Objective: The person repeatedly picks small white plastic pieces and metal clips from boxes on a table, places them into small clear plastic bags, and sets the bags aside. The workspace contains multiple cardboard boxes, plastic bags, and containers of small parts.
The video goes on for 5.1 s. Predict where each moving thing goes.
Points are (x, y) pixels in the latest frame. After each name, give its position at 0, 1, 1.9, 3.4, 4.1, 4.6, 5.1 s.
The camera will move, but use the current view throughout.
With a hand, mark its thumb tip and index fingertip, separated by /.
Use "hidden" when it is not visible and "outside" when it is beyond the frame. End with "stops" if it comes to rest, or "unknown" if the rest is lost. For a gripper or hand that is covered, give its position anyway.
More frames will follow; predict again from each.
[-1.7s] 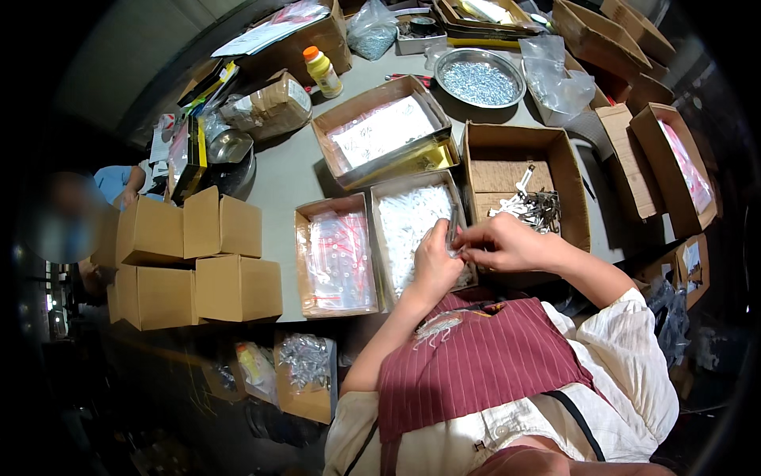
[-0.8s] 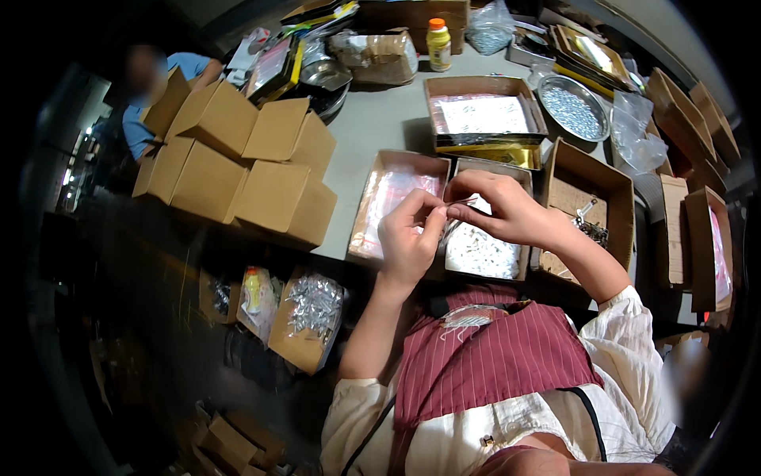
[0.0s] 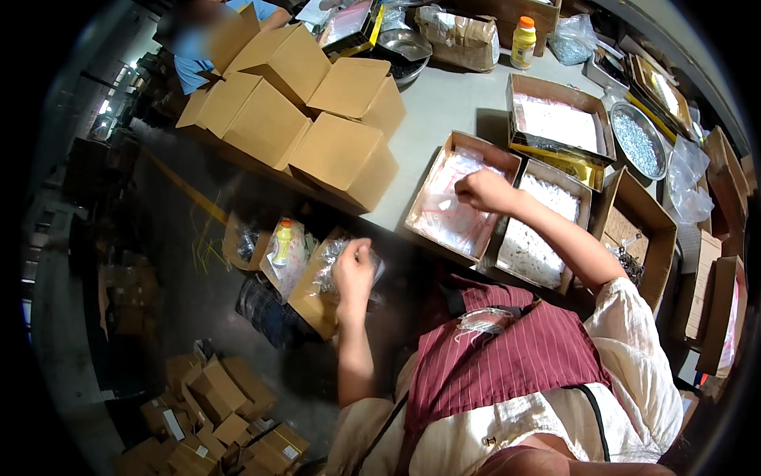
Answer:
small clear zip bag: (458, 190) (492, 178) (499, 222) (556, 250) (538, 241) (550, 247) (561, 244)
metal clips: hidden hidden hidden hidden (604, 235) (588, 246) (579, 236)
left hand: (364, 248)/(364, 242) (476, 192)/(471, 183) (502, 208)/(497, 208) (561, 257)/(564, 243) (549, 248)/(543, 238) (560, 251)/(558, 239) (567, 253)/(565, 240)
right hand: (466, 200)/(462, 196) (514, 186)/(509, 187) (551, 232)/(549, 225) (600, 256)/(593, 238) (607, 239)/(605, 243) (588, 244)/(593, 246) (584, 248)/(583, 245)

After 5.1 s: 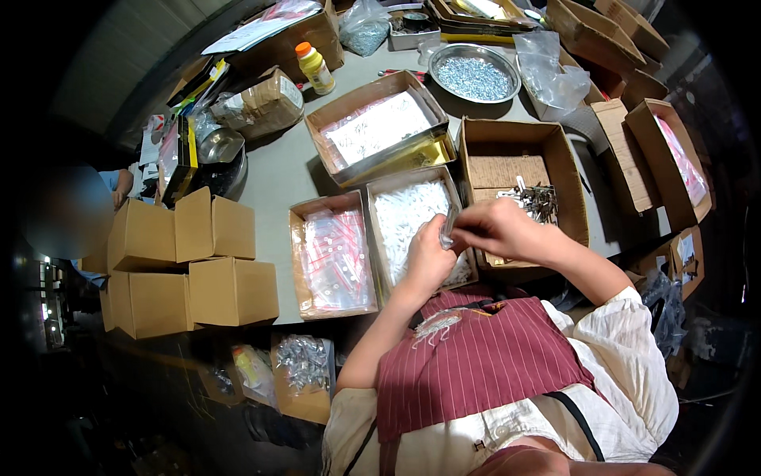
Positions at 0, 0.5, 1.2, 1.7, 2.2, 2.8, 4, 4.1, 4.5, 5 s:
small clear zip bag: (447, 237) (428, 239) (321, 307) (306, 357) hidden hidden hidden hidden hidden hidden
small clear zip bag: hidden hidden hidden (343, 257) (361, 279) (361, 278) (440, 240) (443, 239) (444, 231) (431, 243)
metal clips: (448, 230) (432, 243) (331, 311) hidden hidden hidden hidden hidden hidden hidden
left hand: (458, 240)/(448, 230) (424, 234)/(419, 215) (295, 306)/(296, 306) (284, 340)/(284, 334) (346, 272)/(351, 257) (362, 268)/(360, 261) (454, 242)/(444, 229) (456, 242)/(446, 227) (447, 229)/(444, 217) (445, 236)/(433, 231)
right hand: (460, 238)/(460, 232) (446, 225)/(440, 216) (342, 297)/(338, 276) (350, 253)/(347, 248) (393, 282)/(359, 266) (418, 251)/(421, 245) (468, 238)/(452, 230) (483, 230)/(458, 223) (486, 232)/(462, 218) (493, 231)/(496, 228)

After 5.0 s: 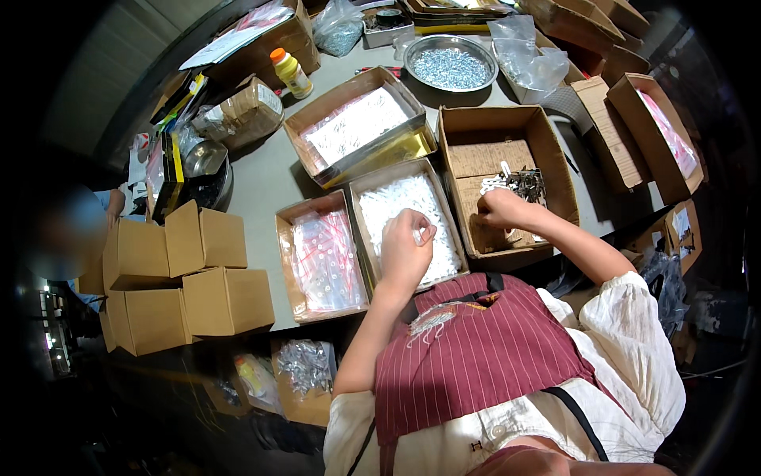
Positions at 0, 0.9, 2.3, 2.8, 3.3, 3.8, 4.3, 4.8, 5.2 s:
small clear zip bag: (420, 236) (420, 237) (278, 364) hidden hidden hidden hidden hidden hidden
small clear zip bag: hidden hidden (318, 251) (342, 258) (303, 292) (387, 246) (415, 226) (413, 239) (414, 237)
metal clips: (480, 217) (415, 240) hidden hidden hidden hidden hidden hidden hidden
small white plastic pieces: hidden hidden hidden hidden (415, 243) (428, 212) (421, 213) hidden hidden
left hand: (433, 227)/(420, 223) (435, 238)/(430, 219) (282, 335)/(275, 328) (324, 262)/(322, 251) (286, 275)/(291, 282) (399, 244)/(382, 245) (427, 231)/(413, 216) (417, 235)/(411, 220) (428, 234)/(417, 229)
right hand: (483, 219)/(487, 216) (453, 234)/(428, 227) (318, 258)/(321, 251) (366, 252)/(344, 221) (423, 246)/(417, 240) (434, 219)/(429, 210) (445, 215)/(420, 201) (449, 263)/(416, 252) (502, 177)/(504, 170)

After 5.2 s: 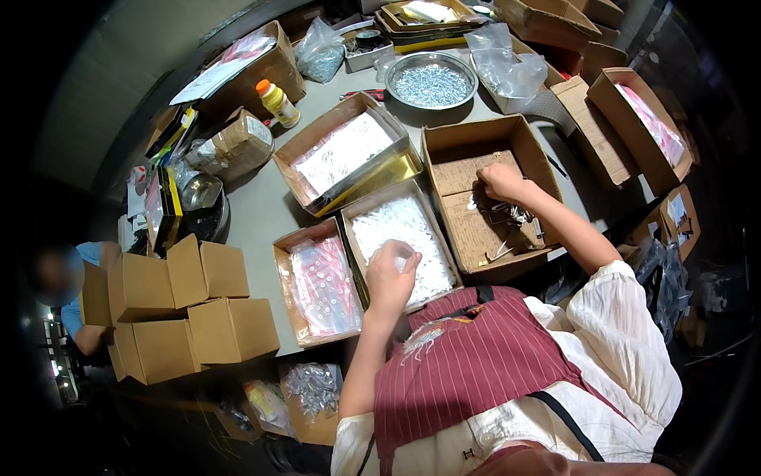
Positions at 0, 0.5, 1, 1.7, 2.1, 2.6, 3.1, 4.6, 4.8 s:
small clear zip bag: (402, 261) (390, 275) (401, 273) (422, 256) (396, 269) (331, 309) (286, 400) hidden hidden
small clear zip bag: hidden hidden hidden hidden hidden hidden hidden (349, 278) (330, 282)
metal clips: hidden (463, 225) (448, 233) (417, 251) (407, 272) (339, 312) hidden hidden hidden
left hand: (416, 256)/(404, 252) (405, 268)/(393, 265) (414, 268)/(404, 266) (434, 260)/(422, 247) (401, 266)/(396, 247) (316, 299)/(318, 300) (256, 400)/(259, 398) (358, 278)/(347, 272) (344, 278)/(337, 269)
right hand: (485, 188)/(486, 181) (478, 225)/(480, 225) (484, 249)/(484, 246) (425, 273)/(428, 275) (418, 265)/(403, 256) (324, 302)/(332, 285) (327, 293)/(316, 274) (400, 277)/(394, 272) (392, 268)/(388, 264)

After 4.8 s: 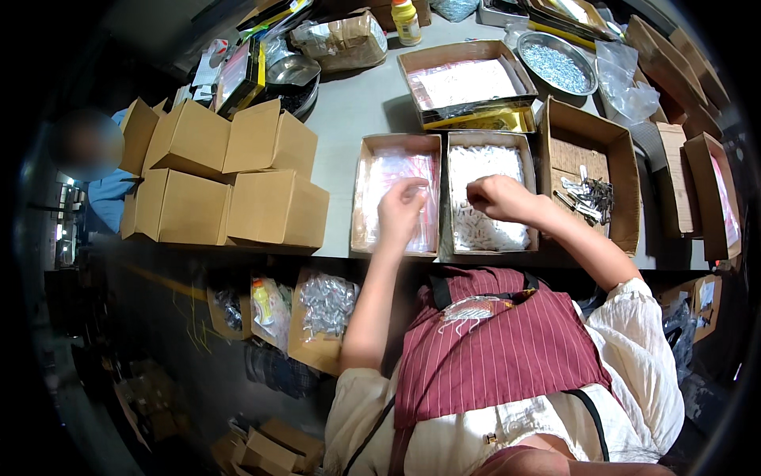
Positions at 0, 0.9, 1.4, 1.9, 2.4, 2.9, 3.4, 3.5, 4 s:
small clear zip bag: (413, 194) (417, 188) (390, 228) (437, 206) (491, 204) (507, 210) (492, 209) (489, 206) (486, 210)
small white plastic pieces: hidden hidden (468, 218) (495, 190) (499, 197) hidden hidden hidden hidden
left hand: (429, 195)/(424, 185) (376, 197)/(380, 192) (372, 214)/(373, 207) (437, 204)/(432, 203) (497, 212)/(489, 191) (504, 213)/(509, 190) (503, 215)/(497, 207) (501, 212)/(494, 205) (498, 213)/(490, 208)
right hand: (477, 207)/(475, 202) (449, 170)/(449, 171) (482, 231)/(470, 221) (493, 194)/(493, 190) (508, 206)/(500, 189) (534, 247)/(513, 218) (564, 186)/(566, 184) (566, 173)/(567, 172) (566, 192)/(568, 188)

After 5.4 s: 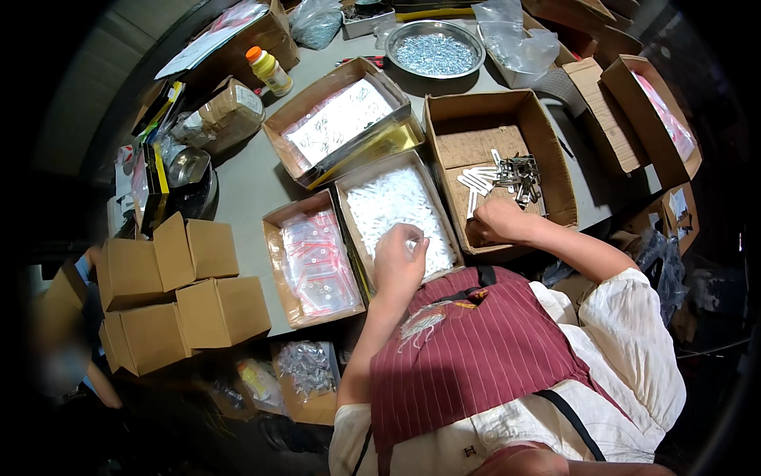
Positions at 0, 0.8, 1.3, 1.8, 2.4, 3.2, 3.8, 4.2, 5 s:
small clear zip bag: (413, 244) (417, 241) (352, 263) (313, 320) (307, 368) hidden hidden hidden hidden
small clear zip bag: hidden hidden hidden hidden (316, 264) (307, 281) (335, 276) (383, 255) (402, 244)
metal clips: (474, 226) (415, 243) (363, 268) (317, 322) hidden hidden hidden hidden hidden
left hand: (424, 241)/(417, 237) (424, 247)/(422, 229) (332, 256)/(335, 251) (295, 319)/(298, 318) (285, 352)/(279, 346) (305, 271)/(303, 265) (337, 264)/(332, 263) (395, 249)/(381, 245) (416, 242)/(401, 238)
right hand: (475, 226)/(489, 222) (450, 258)/(430, 248) (363, 247)/(359, 232) (311, 313)/(307, 301) (319, 260)/(316, 256) (410, 261)/(394, 239) (389, 234)/(387, 230) (408, 240)/(390, 233) (479, 181)/(469, 172)

